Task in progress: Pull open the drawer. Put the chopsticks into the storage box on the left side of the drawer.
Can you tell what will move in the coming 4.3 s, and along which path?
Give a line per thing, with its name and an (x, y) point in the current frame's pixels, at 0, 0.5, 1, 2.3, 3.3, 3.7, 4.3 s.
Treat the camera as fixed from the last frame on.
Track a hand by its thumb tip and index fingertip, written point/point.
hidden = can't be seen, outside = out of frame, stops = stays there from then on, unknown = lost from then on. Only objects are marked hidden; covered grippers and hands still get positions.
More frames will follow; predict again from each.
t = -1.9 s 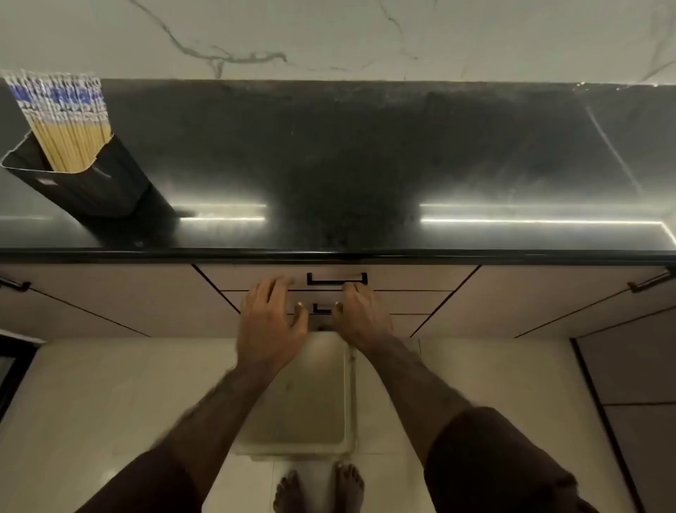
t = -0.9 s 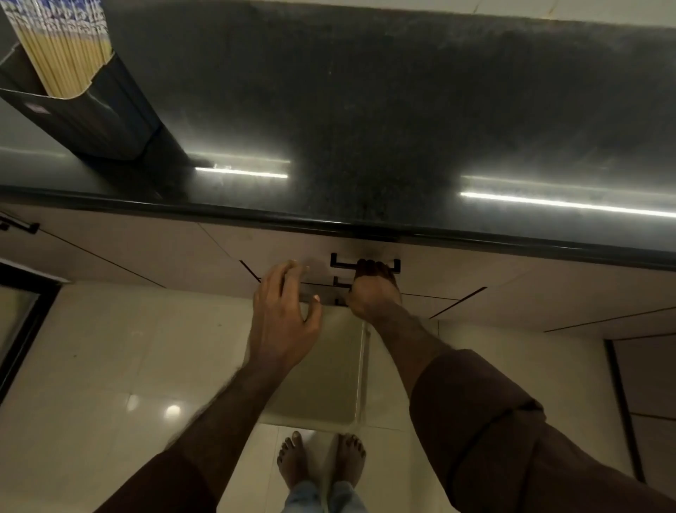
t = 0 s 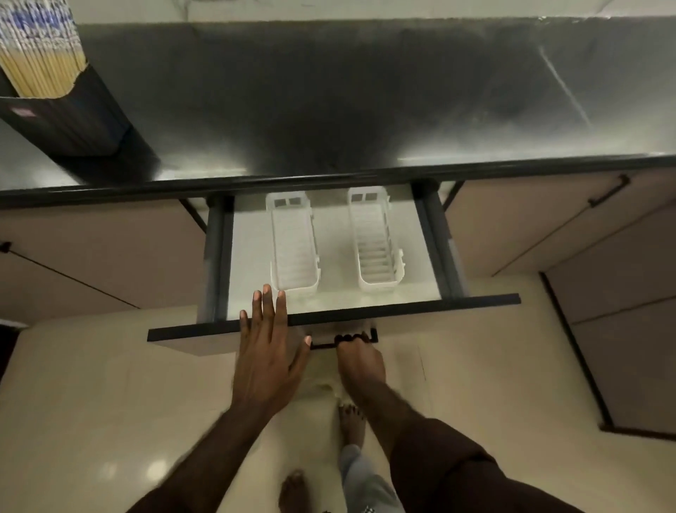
wide kitchen drawer with black handle: (333, 267) (338, 294) (336, 294) (370, 274) stops
left hand: (306, 336)/(278, 292) (295, 420)/(269, 364) (294, 418)/(266, 362) outside outside outside outside
right hand: (347, 351)/(342, 340) (352, 420)/(347, 400) (354, 418)/(348, 410) outside outside outside outside

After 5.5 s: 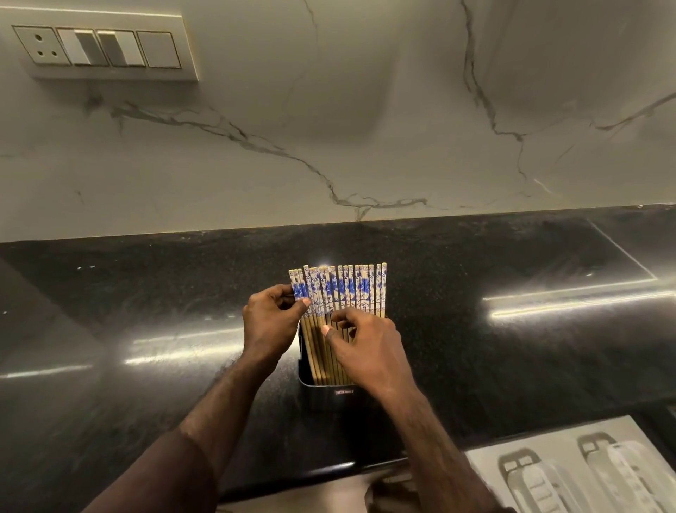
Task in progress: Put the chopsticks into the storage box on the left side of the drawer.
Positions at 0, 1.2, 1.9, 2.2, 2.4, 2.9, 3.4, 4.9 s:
bunch of blue-patterned wooden chopsticks: (309, 323) (310, 279) (378, 357) (419, 447) outside outside outside outside
left hand: (306, 299)/(304, 287) (284, 234)/(283, 227) (348, 297)/(367, 296) (395, 358)/(410, 338) (434, 424)/(448, 401) outside outside outside
right hand: (324, 324)/(329, 310) (342, 322)/(328, 322) (387, 383)/(364, 376) (418, 472)/(391, 451) outside outside outside outside

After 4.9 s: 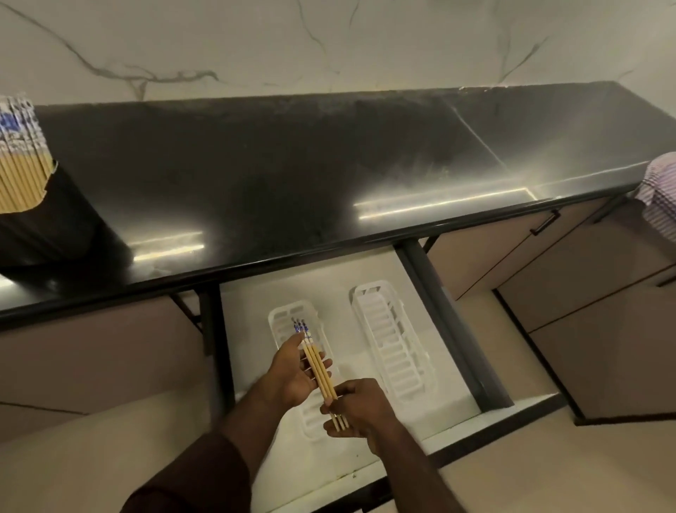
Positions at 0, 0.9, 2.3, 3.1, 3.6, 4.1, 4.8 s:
bunch of blue-patterned wooden chopsticks: (320, 373) (315, 363) (317, 357) (296, 389) hidden hidden hidden
left hand: (306, 333)/(325, 352) (306, 331)/(319, 344) (306, 327)/(320, 346) (241, 293)/(255, 303) outside outside outside
right hand: (327, 406)/(327, 401) (324, 395)/(326, 389) (313, 392)/(320, 384) (253, 309)/(261, 289) outside outside outside

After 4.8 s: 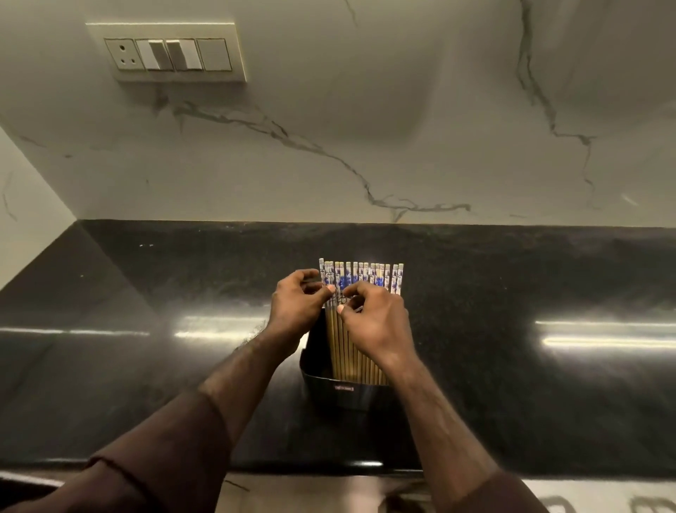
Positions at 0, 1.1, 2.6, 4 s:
bunch of blue-patterned wooden chopsticks: (333, 319) (323, 306) outside outside
left hand: (335, 287)/(321, 273) (326, 273)/(331, 265) (395, 469)/(413, 442) outside
right hand: (341, 302)/(343, 287) (319, 307)/(321, 295) outside outside

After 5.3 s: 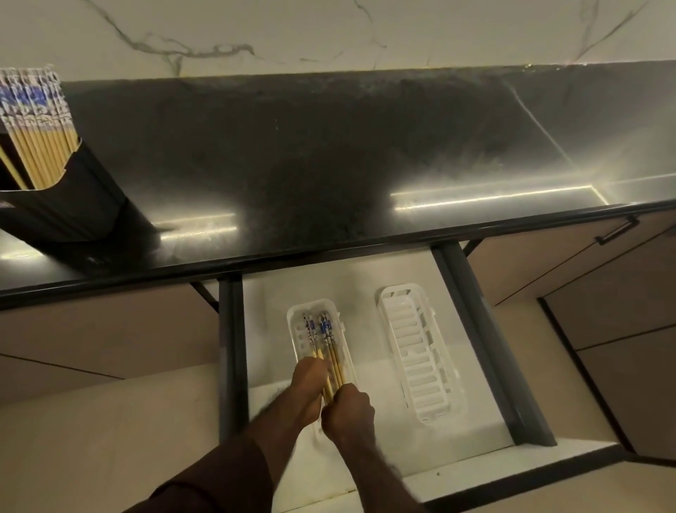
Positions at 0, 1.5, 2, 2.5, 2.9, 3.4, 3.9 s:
bunch of blue-patterned wooden chopsticks: (322, 366) (325, 368) (328, 366) (329, 382) (329, 382) hidden hidden
left hand: (329, 364)/(333, 361) (329, 362)/(333, 364) (331, 361)/(336, 363) (324, 343)/(333, 345) (251, 308)/(263, 307) outside outside
right hand: (327, 403)/(335, 399) (322, 402)/(330, 394) (326, 403)/(331, 407) (336, 353)/(338, 350) (275, 317)/(281, 294) outside outside

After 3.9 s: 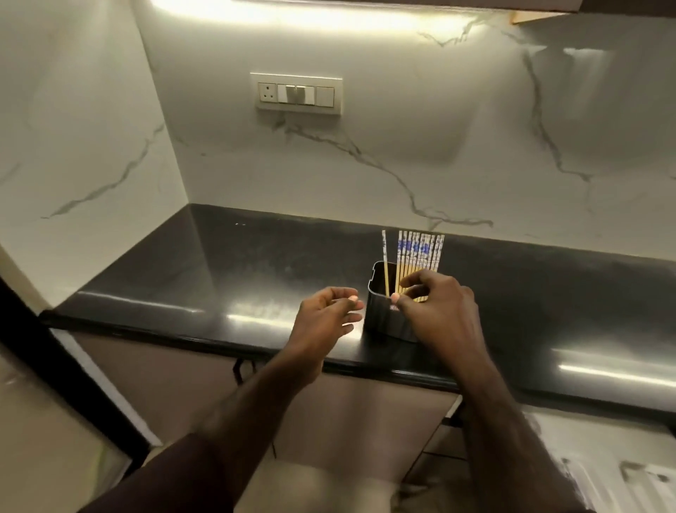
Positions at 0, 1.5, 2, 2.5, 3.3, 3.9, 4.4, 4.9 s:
bunch of blue-patterned wooden chopsticks: hidden (398, 268) (396, 258) (401, 225) (391, 276) (559, 405) outside outside
left hand: (352, 299)/(359, 296) (407, 247)/(413, 247) (403, 230)/(408, 230) (398, 187)/(405, 188) (385, 224)/(397, 228) (557, 354)/(572, 361) outside outside
right hand: (392, 296)/(398, 283) (402, 260)/(407, 254) (392, 271)/(394, 266) (404, 260)/(398, 263) (396, 321)/(387, 324) (566, 492)/(549, 484) outside outside

